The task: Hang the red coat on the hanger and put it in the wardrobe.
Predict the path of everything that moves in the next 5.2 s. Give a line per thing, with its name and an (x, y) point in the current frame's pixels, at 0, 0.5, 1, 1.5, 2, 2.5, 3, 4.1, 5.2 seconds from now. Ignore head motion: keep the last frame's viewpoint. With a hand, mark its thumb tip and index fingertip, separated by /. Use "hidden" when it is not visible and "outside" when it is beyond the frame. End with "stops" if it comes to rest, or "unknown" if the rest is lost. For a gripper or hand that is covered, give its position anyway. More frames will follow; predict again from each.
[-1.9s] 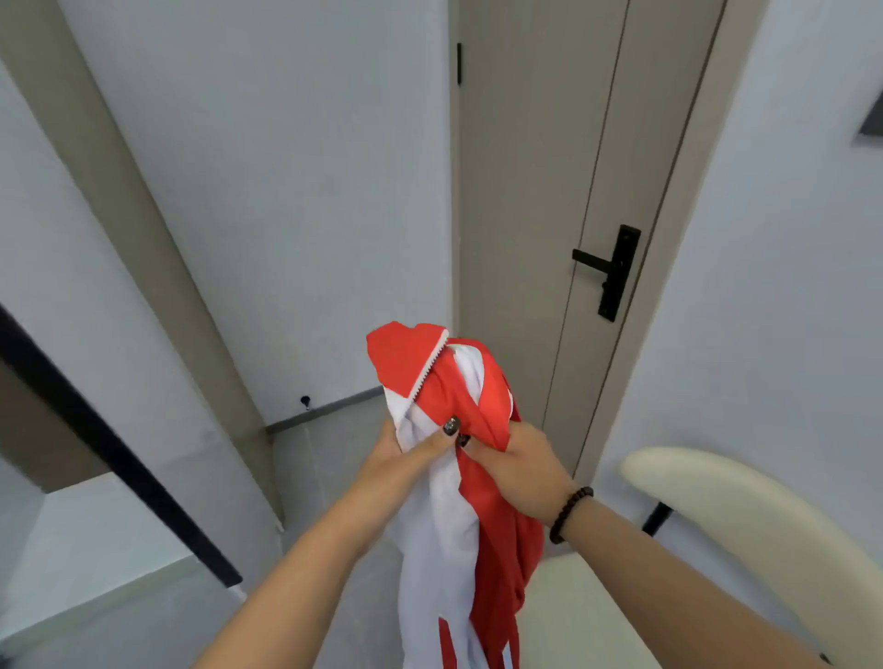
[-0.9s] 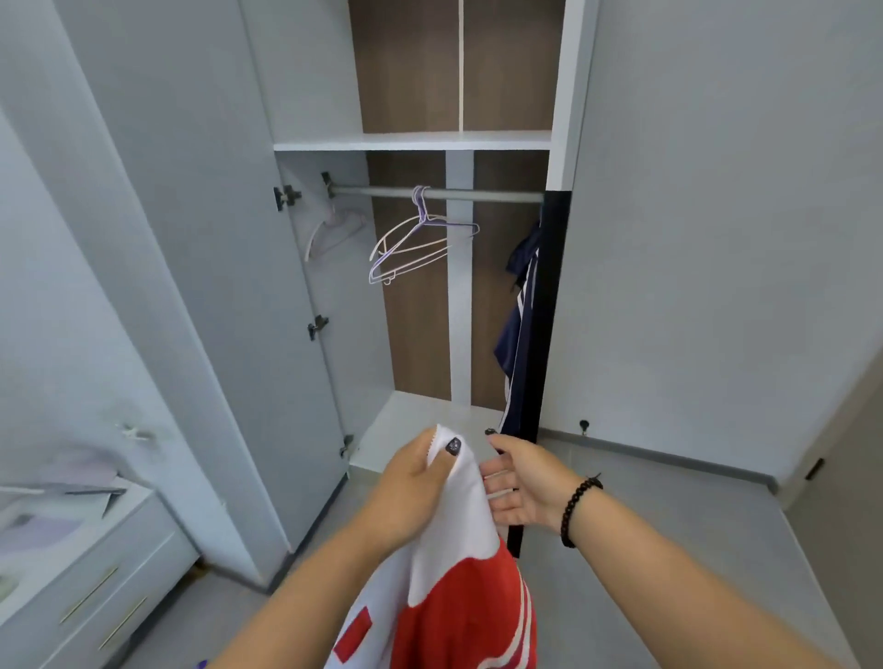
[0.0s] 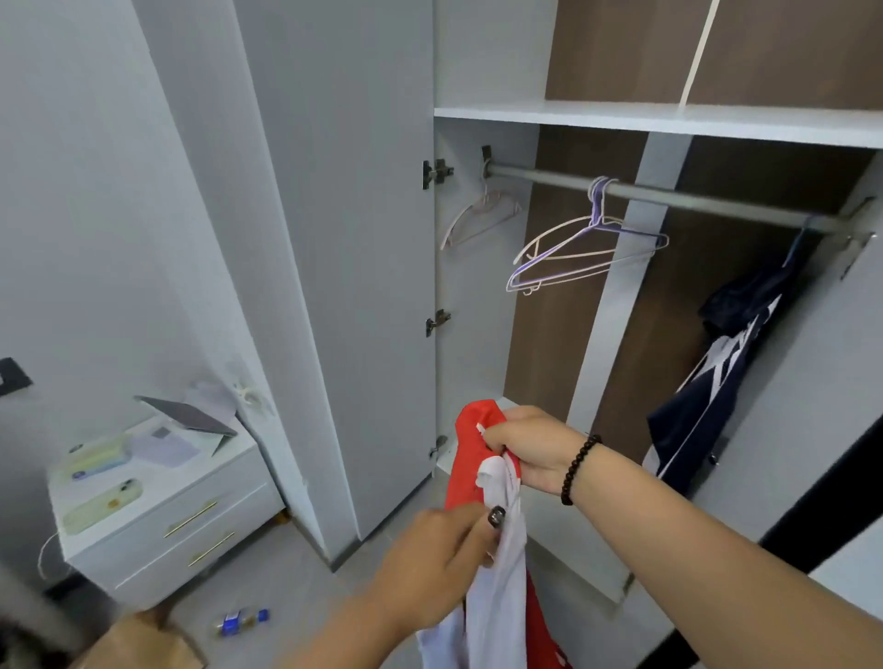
red and white coat: (494, 559) (435, 396) (434, 368) (454, 332) (455, 283) (458, 274) (475, 270) (537, 328) (346, 325)
thin beige hanger: (588, 254) (588, 254) (588, 254) (588, 254) (588, 254) (588, 252) (598, 260) (636, 296) (485, 266)
left hand: (497, 512)/(488, 551) (438, 418)/(442, 380) (383, 348)/(388, 355) (431, 251)/(426, 264) (468, 238)/(464, 244) (470, 233)/(473, 241) (489, 236)/(488, 242) (542, 266)/(540, 273) (369, 242)/(363, 251)
right hand: (491, 456)/(479, 443) (463, 311)/(432, 282) (571, 264)/(553, 232) (564, 288)/(550, 282) (553, 260)/(548, 261) (552, 238)/(557, 244) (579, 242)/(575, 241) (641, 264)/(628, 260) (469, 219)/(479, 253)

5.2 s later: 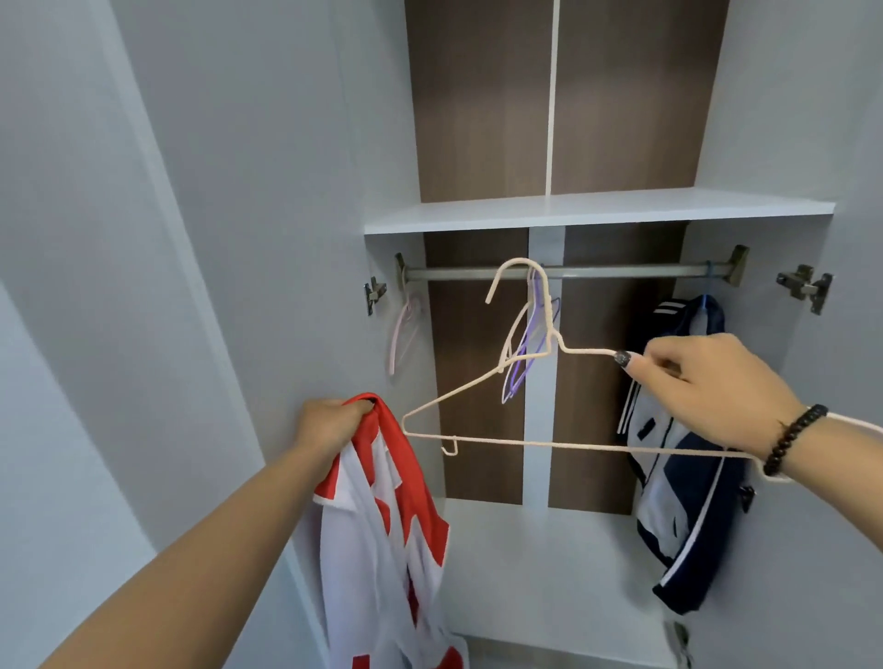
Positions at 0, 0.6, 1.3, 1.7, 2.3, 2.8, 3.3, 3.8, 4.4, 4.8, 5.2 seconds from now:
red and white coat: (384, 538) (476, 567) (659, 544) (633, 515) (598, 496) (629, 492) (654, 504) (629, 470) (572, 529) (583, 509) (653, 461)
thin beige hanger: (573, 393) (592, 448) (700, 410) (703, 366) (572, 423) (605, 421) (625, 393) (593, 376) (549, 436) (589, 410) (672, 361)
left hand: (369, 404)/(365, 419) (491, 433)/(497, 445) (646, 370)/(633, 412) (639, 313)/(631, 365) (538, 373)/(502, 405) (586, 369)/(545, 407) (633, 375)/(606, 414) (612, 344)/(568, 383) (564, 406)/(535, 428) (589, 401)/(568, 393) (643, 378)/(639, 384)
right hand: (621, 354)/(661, 394) (619, 397)/(659, 427) (769, 425)/(774, 418) (658, 473)/(652, 449) (738, 389)/(738, 381) (729, 362)/(711, 367) (673, 424)/(660, 373) (677, 405)/(700, 335) (617, 437)/(605, 434) (633, 426)/(632, 436) (711, 394)/(709, 408)

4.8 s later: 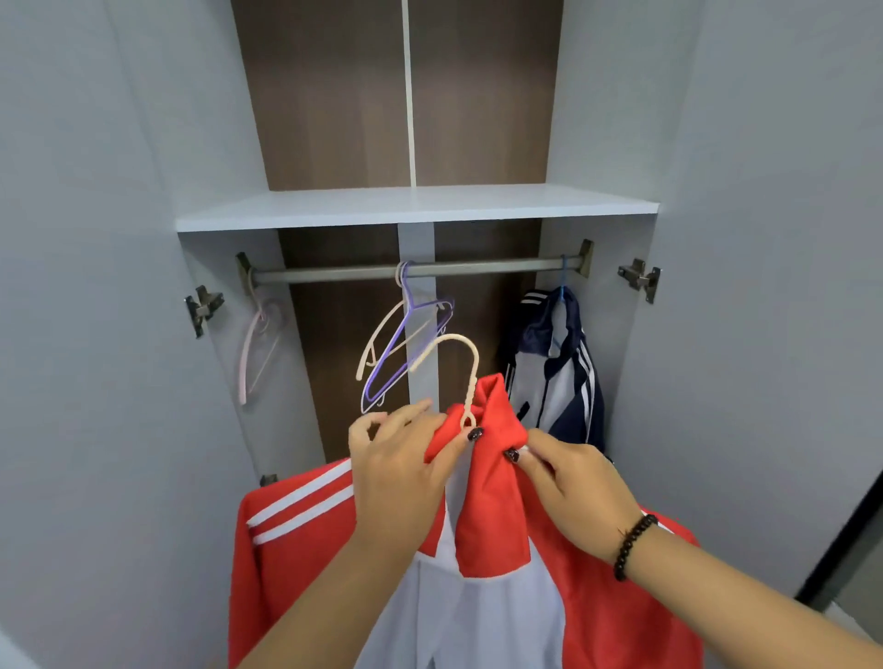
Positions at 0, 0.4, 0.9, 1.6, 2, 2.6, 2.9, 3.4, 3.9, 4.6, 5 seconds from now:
red and white coat: (469, 559) (535, 476) (553, 388) (530, 356) (519, 363) (510, 367) (515, 360) (525, 380) (522, 386) (491, 423) (490, 441)
thin beige hanger: (468, 435) (544, 357) (554, 304) (527, 277) (513, 287) (509, 293) stops
left hand: (466, 430)/(444, 421) (518, 390)/(515, 395) (521, 355)/(498, 355) (490, 320)/(487, 324) (483, 364)/(474, 359) (477, 370)/(467, 362) (466, 366)/(461, 367) (480, 382)/(465, 370) (480, 395)/(467, 396) (416, 488)/(417, 476) (379, 506)/(376, 488)
right hand: (513, 450)/(512, 458) (579, 395)/(578, 409) (578, 334)/(581, 348) (546, 297)/(549, 310) (533, 299)/(540, 307) (522, 329)/(528, 310) (536, 314)/(531, 297) (539, 330)/(540, 321) (541, 356)/(545, 352) (514, 504)/(516, 497) (538, 546)/(543, 544)

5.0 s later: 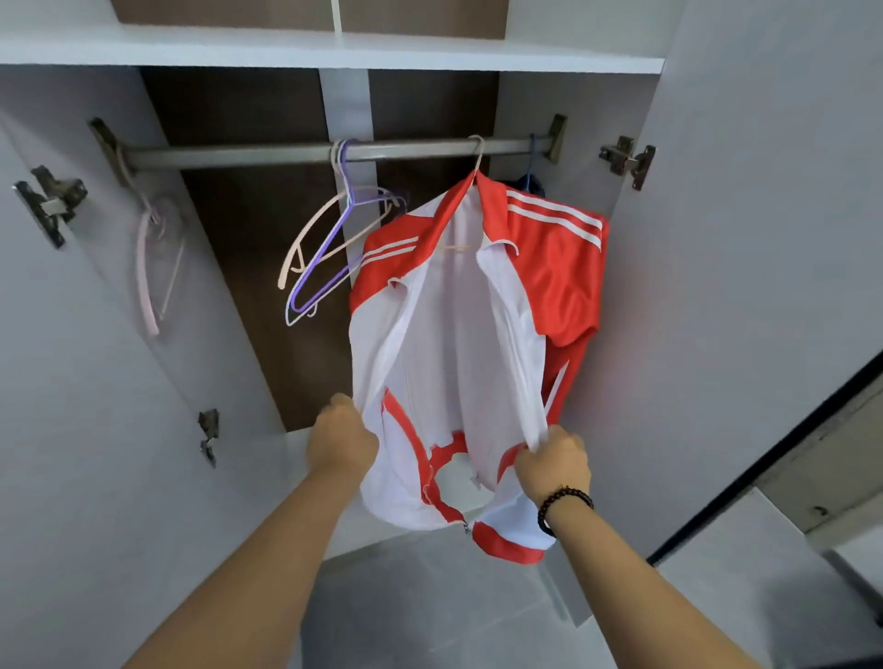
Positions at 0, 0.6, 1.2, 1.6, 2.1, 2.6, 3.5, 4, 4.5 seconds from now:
red and white coat: (476, 352) (501, 389) (509, 391) (509, 379) (516, 365) (509, 370) (508, 369) (497, 360) (492, 352)
left hand: (357, 433)/(350, 414) (389, 495)/(401, 462) (458, 605)/(470, 609) (494, 565)/(504, 565) (496, 569)/(509, 540) (477, 581)/(485, 554) (429, 588)/(434, 576) (460, 580)/(465, 568) (446, 563)/(455, 567)
right hand: (532, 451)/(538, 449) (562, 558)/(563, 473) (538, 593)/(493, 599) (552, 586)/(507, 576) (515, 581)/(506, 560) (476, 602)/(494, 588) (484, 613)/(483, 602) (470, 595)/(471, 588) (487, 547)/(473, 552)

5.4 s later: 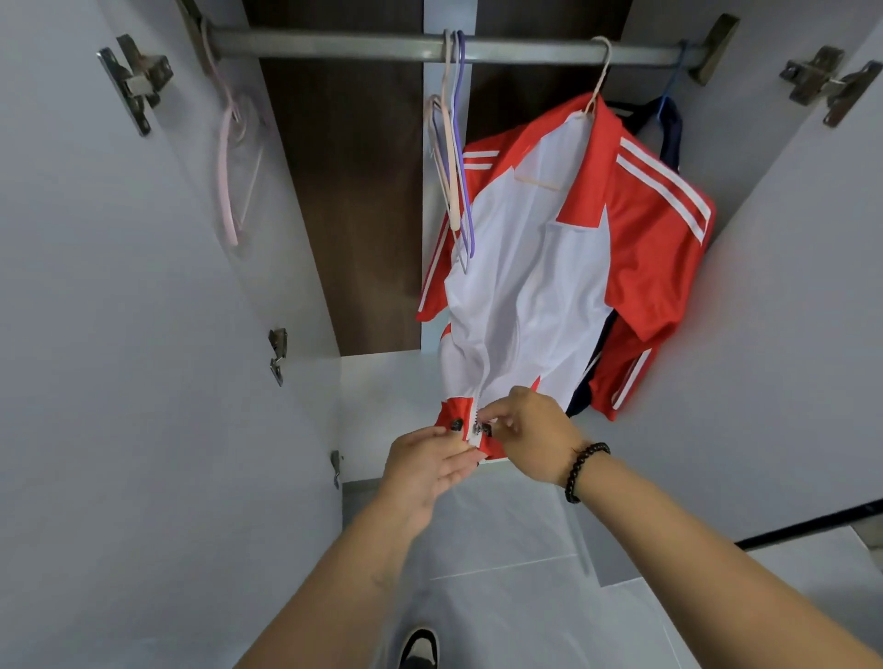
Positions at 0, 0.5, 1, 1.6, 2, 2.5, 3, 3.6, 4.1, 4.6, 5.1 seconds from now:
red and white coat: (559, 269) (554, 264) (558, 270) (587, 278) (603, 292) (595, 300) (571, 286) (566, 273) (570, 266) (592, 278) (608, 280)
left hand: (466, 432)/(467, 430) (468, 397)/(483, 395) (482, 408)/(498, 411) (540, 424)/(552, 417) (539, 459)/(564, 445) (465, 455)/(469, 454) (442, 447)/(446, 451) (458, 419)/(463, 421) (500, 419)/(512, 407) (565, 421)/(559, 415) (578, 422)/(578, 420)
right hand: (498, 418)/(468, 424) (482, 414)/(489, 390) (492, 421)/(497, 412) (555, 437)/(561, 446) (554, 469)/(562, 460) (521, 454)/(519, 456) (477, 433)/(489, 439) (490, 408)/(478, 411) (532, 456)/(517, 440) (568, 474)/(561, 468) (586, 447)/(575, 439)

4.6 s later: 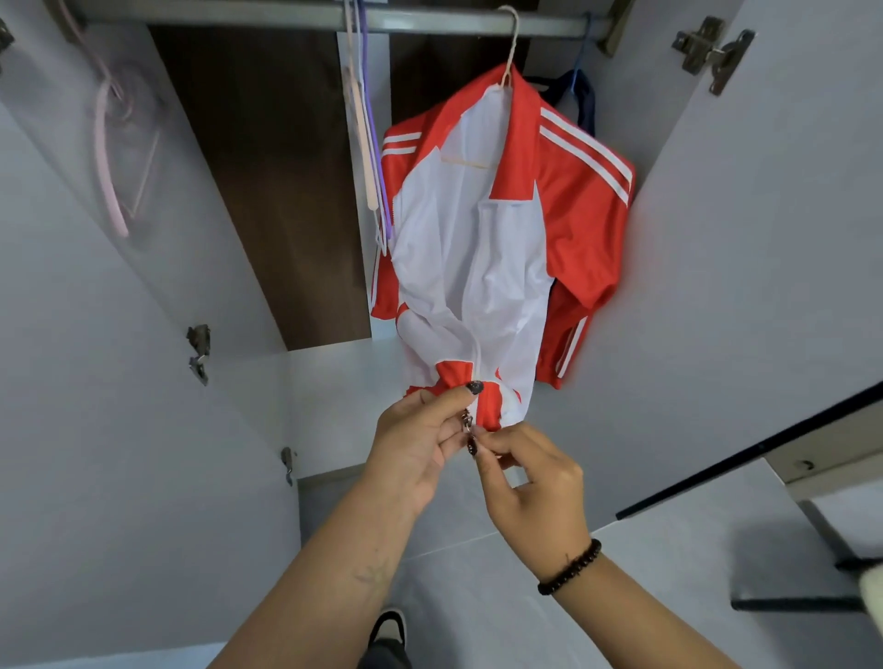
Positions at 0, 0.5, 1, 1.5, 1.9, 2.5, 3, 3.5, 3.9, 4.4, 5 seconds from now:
red and white coat: (494, 248) (505, 249) (494, 252) (501, 258) (506, 262) (498, 269) (488, 266) (473, 248) (466, 236) (474, 228) (491, 188)
left hand: (477, 392)/(474, 388) (486, 392)/(487, 390) (435, 385)/(455, 379) (448, 399)/(467, 387) (470, 428)/(479, 419) (454, 442)/(465, 434) (431, 448)/(441, 433) (374, 428)/(360, 438) (434, 378)/(421, 359) (400, 358)/(390, 367) (403, 304)/(399, 300)
right hand: (482, 444)/(475, 439) (495, 415)/(485, 409) (462, 437)/(478, 432) (473, 454)/(496, 455) (479, 450)/(504, 460) (470, 469)/(467, 466) (475, 398)/(470, 394) (443, 375)/(438, 365) (445, 364)/(455, 351) (449, 314)/(455, 300) (464, 232)/(469, 216)

